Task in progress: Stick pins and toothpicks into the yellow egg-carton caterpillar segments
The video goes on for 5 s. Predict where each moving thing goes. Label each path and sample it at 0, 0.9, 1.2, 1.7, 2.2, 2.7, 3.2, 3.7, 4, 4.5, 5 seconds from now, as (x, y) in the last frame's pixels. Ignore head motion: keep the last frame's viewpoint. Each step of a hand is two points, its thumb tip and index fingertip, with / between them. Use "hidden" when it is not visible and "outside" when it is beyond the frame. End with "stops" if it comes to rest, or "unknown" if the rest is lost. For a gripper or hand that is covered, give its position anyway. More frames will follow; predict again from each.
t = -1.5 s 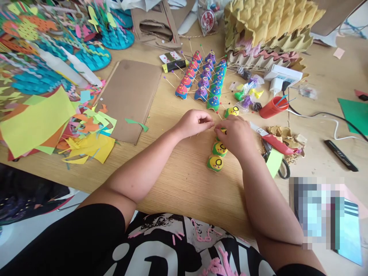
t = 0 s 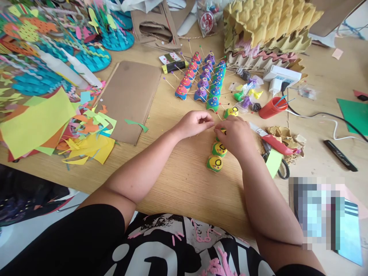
thin wooden toothpick: hidden hidden hidden (228, 119) (232, 115) (244, 112) (234, 122) (232, 118) (232, 116) (230, 112) (227, 113)
left hand: (215, 124)/(212, 126) (214, 126)/(213, 126) (215, 128)/(213, 128) (214, 129)/(215, 125) (209, 103)/(207, 115) (217, 122)/(212, 125) (196, 114)/(198, 114) (194, 126)/(193, 127) (197, 116)/(198, 118) (219, 103)/(219, 105) (228, 113)/(223, 111)
right hand: (218, 128)/(216, 130) (218, 128)/(216, 130) (219, 129)/(217, 129) (229, 122)/(226, 124) (232, 118)/(230, 120) (240, 114)/(238, 111) (224, 116)/(235, 128) (225, 119)/(228, 115) (229, 108)/(229, 116) (231, 103)/(226, 122) (226, 105)/(226, 126)

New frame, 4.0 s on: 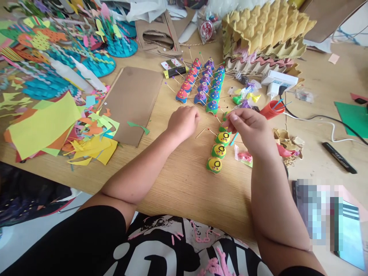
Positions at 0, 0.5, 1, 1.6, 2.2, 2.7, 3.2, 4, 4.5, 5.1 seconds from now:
thin wooden toothpick: (229, 118) (228, 115) (225, 116) (223, 114) (225, 110) (228, 111) (239, 108) (226, 117) (227, 113) (230, 116)
left hand: (197, 118)/(197, 120) (217, 106)/(217, 108) (225, 116)/(221, 114) (222, 114)/(221, 115) (222, 108)/(222, 110) (220, 112)/(225, 107) (215, 104)/(217, 99) (226, 119)/(223, 109) (226, 115)/(226, 113) (227, 121)/(223, 121)
right hand: (227, 112)/(227, 119) (228, 107)/(224, 125) (224, 109)/(224, 128) (222, 108)/(224, 121) (226, 108)/(223, 115) (230, 109)/(231, 117) (240, 102)/(242, 111) (228, 108)/(223, 116) (228, 111)/(230, 115) (238, 111)/(233, 115)

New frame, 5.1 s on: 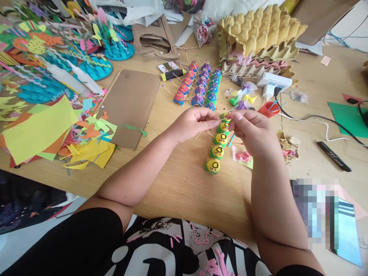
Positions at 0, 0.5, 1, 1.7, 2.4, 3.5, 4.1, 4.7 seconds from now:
left hand: (223, 123)/(220, 122) (224, 122)/(219, 124) (223, 124)/(219, 127) (222, 122)/(216, 125) (221, 120)/(217, 126) (219, 118)/(215, 124) (220, 119)/(216, 125) (219, 116)/(217, 123)
right hand: (234, 113)/(229, 117) (226, 117)/(228, 118) (222, 120)/(226, 124) (223, 118)/(225, 127) (229, 113)/(225, 125) (222, 118)/(219, 123) (225, 115)/(225, 124) (231, 111)/(224, 112)

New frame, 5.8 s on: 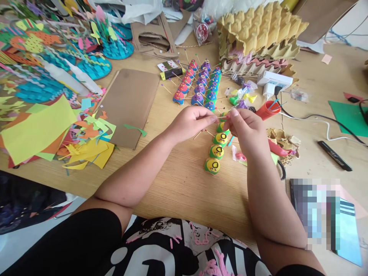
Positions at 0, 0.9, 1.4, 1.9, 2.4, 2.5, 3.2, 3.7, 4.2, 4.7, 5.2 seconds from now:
thin wooden toothpick: (223, 117) (235, 142) (241, 153) (232, 151) (230, 150) (232, 149) (231, 153) (230, 153) (242, 152) (232, 153) (232, 153)
left hand: (221, 117)/(216, 124) (218, 104)/(216, 108) (220, 145)/(221, 137) (213, 155)/(217, 142) (213, 155)/(219, 143) (213, 154)/(219, 143) (211, 154)/(219, 144) (211, 154)/(218, 145) (204, 147)/(210, 133) (212, 154)/(220, 140) (212, 153)/(220, 142)
right hand: (226, 110)/(224, 122) (259, 98)/(253, 110) (243, 150)/(248, 156) (231, 149)/(234, 154) (229, 147)/(231, 151) (231, 147)/(233, 151) (227, 153)/(233, 155) (226, 153)/(232, 155) (241, 150)/(247, 156) (229, 152)/(234, 155) (226, 152)/(231, 154)

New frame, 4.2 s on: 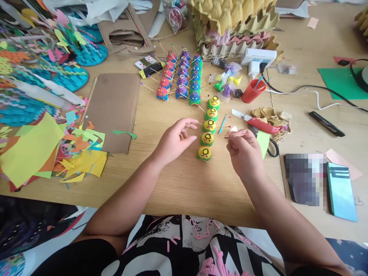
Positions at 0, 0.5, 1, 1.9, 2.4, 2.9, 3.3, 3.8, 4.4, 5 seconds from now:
thin wooden toothpick: (230, 136) (222, 139) (223, 139) (222, 140) stops
left hand: (194, 138)/(198, 123) (204, 143)/(209, 128) (204, 143)/(210, 131) stops
right hand: (229, 134)/(236, 139) (219, 139)/(225, 141) (217, 140)/(222, 140) (216, 141)/(222, 141) (217, 141)/(222, 143) stops

